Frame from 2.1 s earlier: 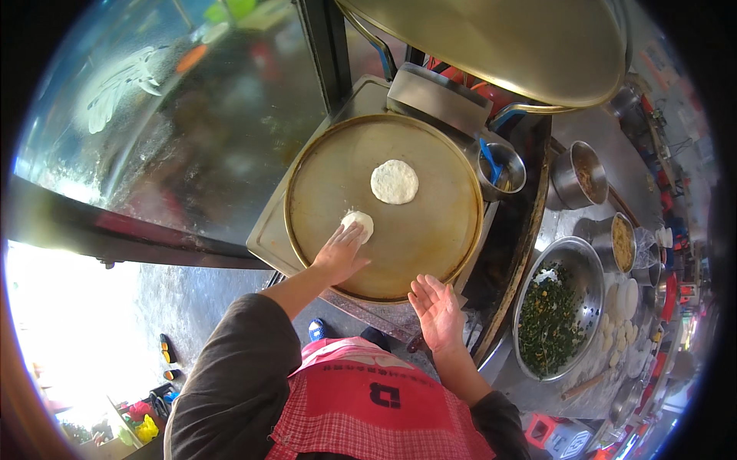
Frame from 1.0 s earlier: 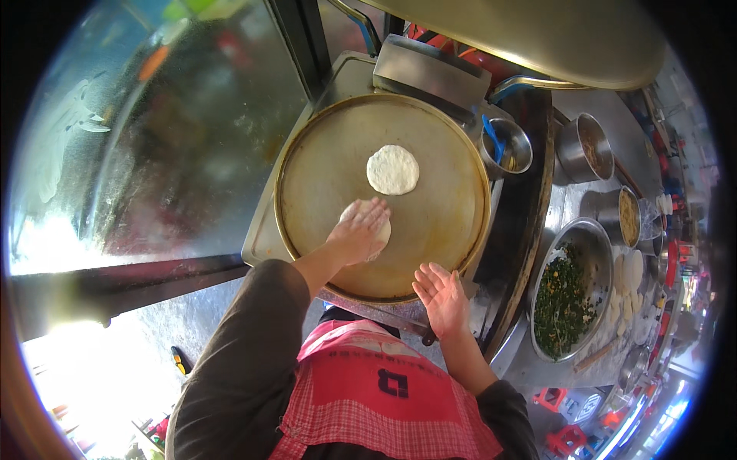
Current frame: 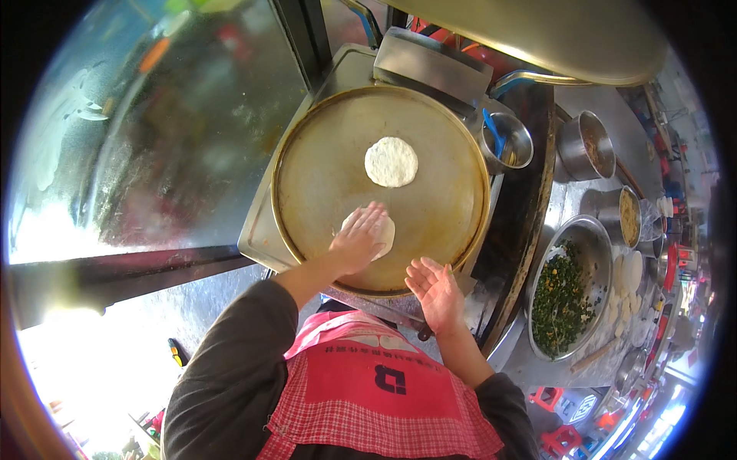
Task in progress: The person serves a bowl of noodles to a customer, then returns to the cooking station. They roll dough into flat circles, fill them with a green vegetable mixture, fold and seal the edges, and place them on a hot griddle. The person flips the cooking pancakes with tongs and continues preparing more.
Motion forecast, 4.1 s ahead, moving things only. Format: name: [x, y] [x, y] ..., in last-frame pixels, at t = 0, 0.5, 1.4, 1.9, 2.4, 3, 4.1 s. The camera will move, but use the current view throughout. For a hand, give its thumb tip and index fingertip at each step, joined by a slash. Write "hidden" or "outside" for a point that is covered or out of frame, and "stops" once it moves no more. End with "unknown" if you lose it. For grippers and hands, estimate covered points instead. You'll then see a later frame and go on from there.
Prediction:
round stuffed pancake: [371, 235] [370, 230] [370, 231] [372, 229] [342, 196] [339, 170] [342, 172]
steel oil cup with blue brush: [506, 143] [506, 143] [506, 143] [506, 143] [510, 147] [477, 140] [490, 173]
left hand: [385, 242]/[384, 209] [389, 245]/[388, 209] [364, 275]/[367, 236] [384, 279]/[384, 237] [362, 233]/[351, 197] [361, 205]/[352, 177] [359, 214]/[341, 183]
right hand: [451, 264]/[423, 259] [431, 250]/[414, 244] [380, 273]/[382, 237] [471, 195]/[480, 185] [522, 165]/[526, 168] [509, 147]/[515, 148] [523, 185]/[532, 186]

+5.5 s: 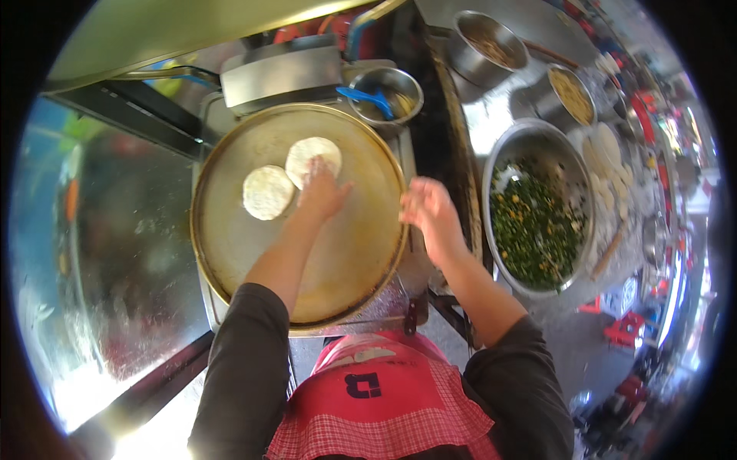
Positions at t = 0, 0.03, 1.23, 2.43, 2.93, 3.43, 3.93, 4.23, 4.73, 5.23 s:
round stuffed pancake: [267, 192] [267, 192] [267, 192] [249, 231] [253, 204] stops
metal tongs: hidden hidden [464, 319] [284, 253] [397, 193] [382, 205] [497, 314] [473, 309] [485, 333] [485, 333]
left hand: [355, 186]/[330, 162] [353, 185]/[327, 161] [336, 342]/[342, 328] [324, 347]/[328, 333] [333, 341]/[336, 330] [319, 345]/[324, 333] [330, 352]/[338, 342] [371, 368]/[376, 358] [518, 383]/[517, 370] [618, 196]/[614, 179]
right hand: [419, 194]/[419, 182] [418, 223]/[419, 208] [475, 352]/[488, 327] [342, 252]/[319, 237] [405, 230]/[415, 206] [394, 237]/[412, 205] [479, 340]/[507, 320] [464, 330]/[487, 308] [525, 369]/[531, 357] [556, 356]/[555, 348]

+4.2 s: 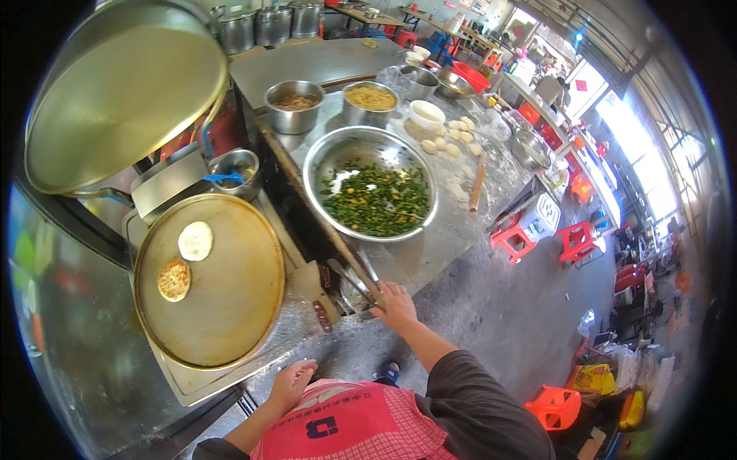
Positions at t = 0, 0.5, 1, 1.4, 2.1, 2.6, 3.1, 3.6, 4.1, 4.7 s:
metal tongs: [359, 282] [384, 294] stops
piece of dough (wrapper): [428, 146] [428, 146] [428, 146] [428, 146] [413, 155] [431, 169] [448, 183] [464, 195] [470, 198] [465, 205]
left hand: [310, 372]/[313, 365] [454, 319]/[448, 311] [444, 138]/[435, 130] [433, 126]/[417, 130] [406, 157]/[398, 152] [453, 181]/[433, 165] [443, 185]/[436, 182] [461, 194]/[453, 195] [471, 197]/[466, 202] [458, 200]/[450, 202]
right hand: [376, 309]/[381, 281] [471, 315]/[470, 303] [498, 290]/[494, 286] [500, 243]/[495, 241] [493, 190]/[485, 184] [480, 194]/[473, 184] [488, 200]/[480, 193] [485, 199]/[475, 185] [472, 192]/[463, 178] [486, 200]/[476, 185]

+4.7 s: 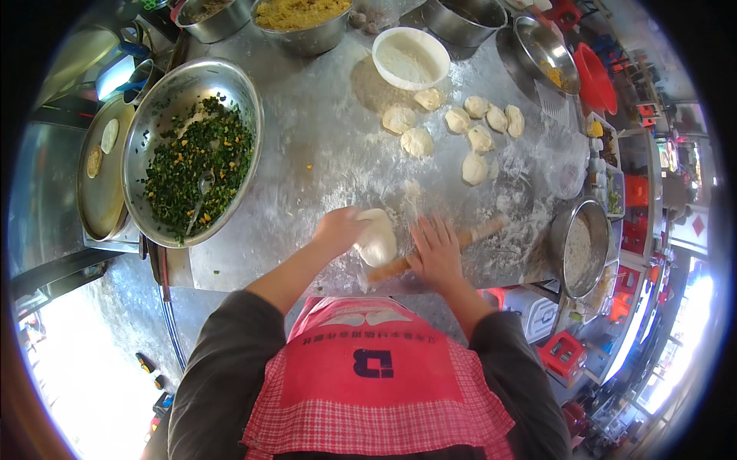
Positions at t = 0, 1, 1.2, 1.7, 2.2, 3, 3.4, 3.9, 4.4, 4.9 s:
wooden rolling pin: [438, 250] [435, 246] [434, 241] [434, 257] [436, 255] [436, 259] [441, 259] [439, 246] [440, 235] [464, 218]
piece of dough (wrapper): [375, 237] [382, 241] [378, 231] [362, 232] [366, 235] [370, 238] [336, 203] [336, 203] [348, 206] [408, 238]
left hand: [366, 224]/[364, 215] [380, 242]/[375, 241] [370, 228]/[365, 224] [340, 209]/[353, 216] [355, 232]/[360, 233] [352, 215]/[341, 216] [394, 211]/[394, 205] [302, 279]/[297, 279] [345, 192]/[339, 178] [384, 238]/[375, 221]
right hand: [413, 258]/[417, 226] [407, 247]/[412, 213] [405, 240]/[410, 206] [415, 265]/[419, 232] [416, 263]/[422, 230] [418, 273]/[425, 239] [423, 276]/[431, 243] [417, 255]/[420, 226] [426, 243]/[425, 221] [440, 195]/[393, 199]

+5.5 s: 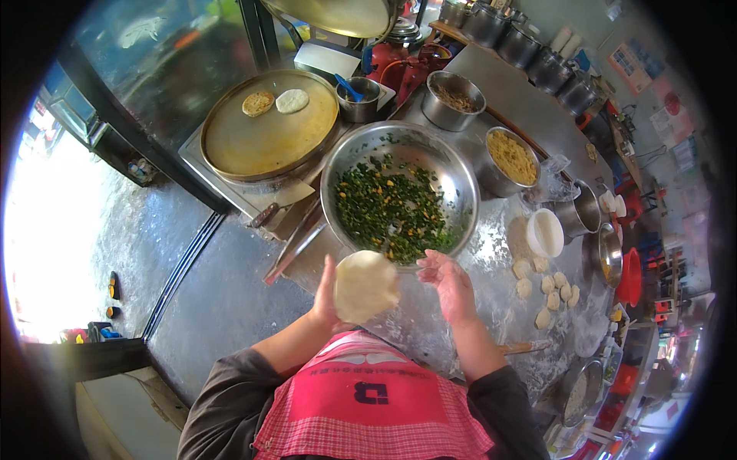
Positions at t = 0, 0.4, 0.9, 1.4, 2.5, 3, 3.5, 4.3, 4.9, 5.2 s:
piece of dough (wrapper): [365, 286] [305, 265] [320, 259] [338, 252] [324, 241] [325, 238] [345, 226] [332, 211] [371, 215] [336, 211]
metal spoon: hidden [388, 246] [435, 216] [445, 205] [372, 215] [411, 198] [412, 215] [395, 230] [388, 208] [384, 218]
left hand: [326, 254]/[379, 257] [285, 244]/[315, 245] [300, 240]/[327, 236] [319, 227]/[344, 227] [308, 217]/[331, 220] [310, 213]/[334, 217] [332, 207]/[354, 208] [312, 190]/[336, 188] [352, 197]/[372, 194] [314, 191]/[337, 189]
right hand: [443, 265]/[423, 255] [387, 255]/[382, 250] [436, 232]/[433, 224] [450, 204]/[448, 200] [390, 212]/[380, 213] [428, 204]/[421, 199] [430, 218]/[418, 216] [409, 224]/[400, 227] [392, 232]/[394, 210] [397, 220]/[390, 220]

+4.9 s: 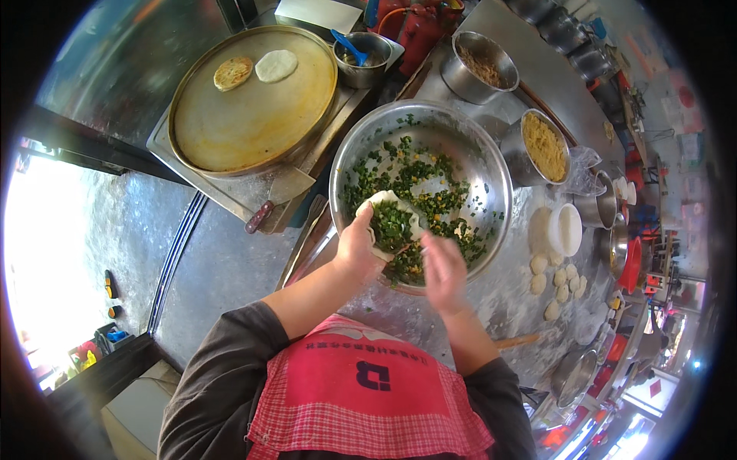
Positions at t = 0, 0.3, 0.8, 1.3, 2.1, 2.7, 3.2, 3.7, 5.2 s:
piece of dough (wrapper): [391, 225] [351, 225] [389, 227] [379, 224] [388, 225] [402, 225] [429, 226] [442, 244] [442, 242]
metal spoon: [419, 230] [402, 217] [407, 221] [410, 219] [435, 226] hidden hidden hidden hidden
left hand: [368, 204]/[392, 197] [322, 204]/[350, 197] [365, 208]/[388, 202] [352, 199]/[384, 197] [362, 203]/[395, 202] [380, 203]/[402, 195] [399, 196]/[423, 188] [441, 223]/[443, 197] [430, 233]/[429, 222]
right hand: [422, 254]/[425, 231] [418, 218]/[408, 216] [416, 254]/[414, 230] [420, 225]/[416, 215] [431, 261]/[433, 238] [437, 220]/[418, 204] [475, 218]/[452, 193] [458, 220]/[441, 205] [462, 218]/[444, 208]

